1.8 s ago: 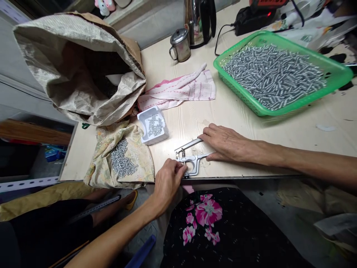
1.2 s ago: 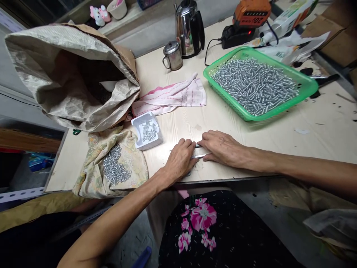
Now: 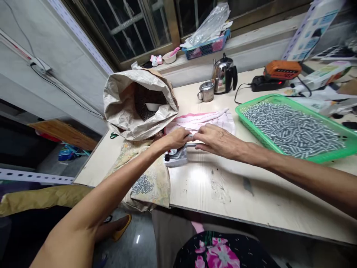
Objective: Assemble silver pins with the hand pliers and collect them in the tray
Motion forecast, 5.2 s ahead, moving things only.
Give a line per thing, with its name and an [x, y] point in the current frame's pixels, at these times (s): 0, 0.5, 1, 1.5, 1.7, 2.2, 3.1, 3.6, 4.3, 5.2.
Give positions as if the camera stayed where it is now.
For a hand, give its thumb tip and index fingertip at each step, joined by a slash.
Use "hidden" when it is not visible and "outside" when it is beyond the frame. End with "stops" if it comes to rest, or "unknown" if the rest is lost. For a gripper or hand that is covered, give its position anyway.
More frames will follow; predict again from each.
silver hand pliers: [183, 148] [178, 144] [214, 183] [211, 189] [212, 187] [212, 187] [215, 188] [212, 187] [224, 182] [216, 169]
left hand: [189, 138]/[190, 141] [182, 123]/[181, 127] [145, 166]/[146, 169] [150, 168]/[153, 169] [181, 187]/[183, 184] [204, 195]/[198, 195] [204, 199]/[196, 199] [202, 199]/[197, 201] [226, 191]/[224, 178] [213, 171]/[216, 161]
right hand: [197, 145]/[196, 141] [190, 140]/[192, 145] [238, 190]/[232, 187] [231, 192]/[229, 192] [232, 191]/[230, 193] [236, 191]/[233, 197] [229, 196]/[224, 181] [225, 191]/[222, 172] [229, 186]/[230, 181] [221, 174]/[221, 162]

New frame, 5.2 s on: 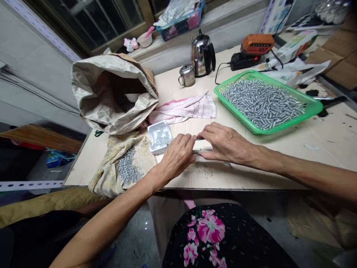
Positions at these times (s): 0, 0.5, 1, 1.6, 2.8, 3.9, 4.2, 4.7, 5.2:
silver hand pliers: [196, 150] [166, 120] [172, 137] [203, 164] [200, 163] [201, 163] stops
left hand: [194, 152]/[196, 142] [170, 135]/[170, 136] [139, 140]/[141, 140] [132, 158]/[131, 160] [183, 169]/[186, 166] [196, 170]/[189, 174] [197, 171]/[190, 176] [198, 175]/[191, 181] [200, 173]/[196, 162]
right hand: [200, 153]/[200, 142] [175, 130]/[179, 118] [191, 122]/[194, 124] [214, 145]/[214, 145] [212, 164]/[211, 168] [213, 162]/[212, 168] [212, 162]/[211, 168] [211, 172]/[203, 145] [212, 168]/[209, 156]

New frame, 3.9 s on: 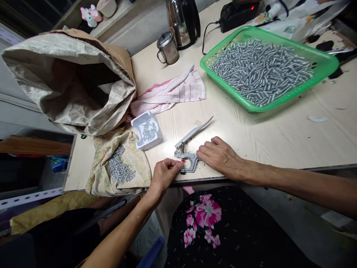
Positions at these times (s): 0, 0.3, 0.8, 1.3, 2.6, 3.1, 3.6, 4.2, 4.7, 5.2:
silver hand pliers: [191, 155] [192, 155] [194, 157] [193, 157] [191, 152] [187, 152] [185, 150] [194, 143] [195, 150] [194, 151]
left hand: [185, 164]/[181, 167] [188, 164]/[181, 169] [188, 169]/[183, 174] [191, 165]/[186, 154] [198, 155]/[191, 139] [170, 165]/[170, 175] [181, 161]/[180, 169] [121, 136]/[124, 135] [122, 168]/[126, 169] [120, 167]/[124, 168]
right hand: [203, 152]/[203, 158] [203, 152]/[202, 158] [203, 162]/[191, 135] [203, 158]/[199, 146] [201, 150]/[202, 148] [198, 151]/[202, 150] [199, 147]/[201, 147] [212, 147]/[210, 145] [208, 153]/[207, 150] [207, 154]/[207, 151]

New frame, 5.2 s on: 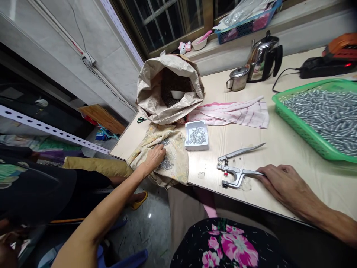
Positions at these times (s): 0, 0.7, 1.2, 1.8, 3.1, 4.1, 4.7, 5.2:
small silver pin: hidden hidden [212, 162] [193, 166] hidden [225, 180] stops
left hand: [163, 153]/[164, 155] [182, 157]/[182, 160] [214, 163]/[212, 162] [194, 164]/[193, 164] [206, 168]/[210, 170] [230, 176]/[223, 178] [225, 178]/[224, 181] [226, 178]/[223, 183]
right hand: [259, 178]/[258, 176] [257, 174]/[256, 174] [225, 168]/[219, 172] [191, 167]/[197, 173] [258, 170]/[255, 176] [261, 175]/[256, 181] [251, 178]/[249, 169] [251, 181]/[248, 158]

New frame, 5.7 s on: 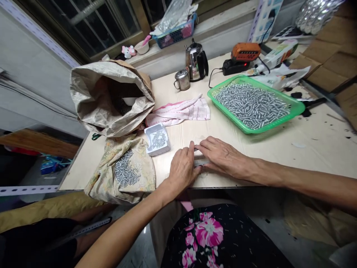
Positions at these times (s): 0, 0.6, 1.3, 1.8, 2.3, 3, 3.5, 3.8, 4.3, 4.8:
silver hand pliers: [197, 158] [160, 128] [155, 133] [160, 140] [187, 168] [190, 166] [192, 163] stops
left hand: [199, 166]/[195, 145] [163, 129]/[161, 126] [136, 128]/[139, 130] [135, 172]/[132, 179] [166, 173]/[167, 176] [185, 173]/[181, 177] [187, 172]/[182, 175] [188, 172]/[183, 176] [182, 175]/[181, 180] [183, 173]/[180, 178]
right hand: [202, 161]/[196, 150] [168, 121]/[168, 123] [168, 129]/[172, 131] [178, 140]/[186, 142] [206, 164]/[209, 170] [204, 163]/[208, 167] [207, 162]/[205, 166] [205, 165]/[204, 169] [203, 166]/[200, 169] [203, 166]/[200, 169]

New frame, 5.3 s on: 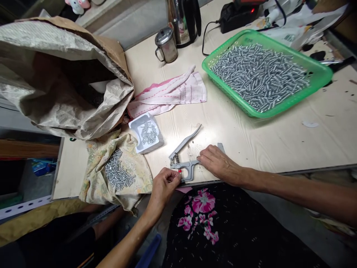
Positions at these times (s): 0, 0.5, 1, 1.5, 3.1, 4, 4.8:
silver hand pliers: [189, 164] [189, 165] [189, 164] [189, 165] [149, 118] [139, 128] [186, 162]
left hand: [179, 175]/[180, 180] [178, 177]/[179, 181] [177, 178]/[179, 181] [177, 176]/[179, 180] [148, 123]/[147, 119] unknown
right hand: [203, 161]/[200, 165] [202, 161]/[202, 166] [200, 163]/[202, 165] [199, 170]/[192, 153] [155, 113]/[157, 115] [151, 128]/[162, 128] [197, 159]/[203, 160]

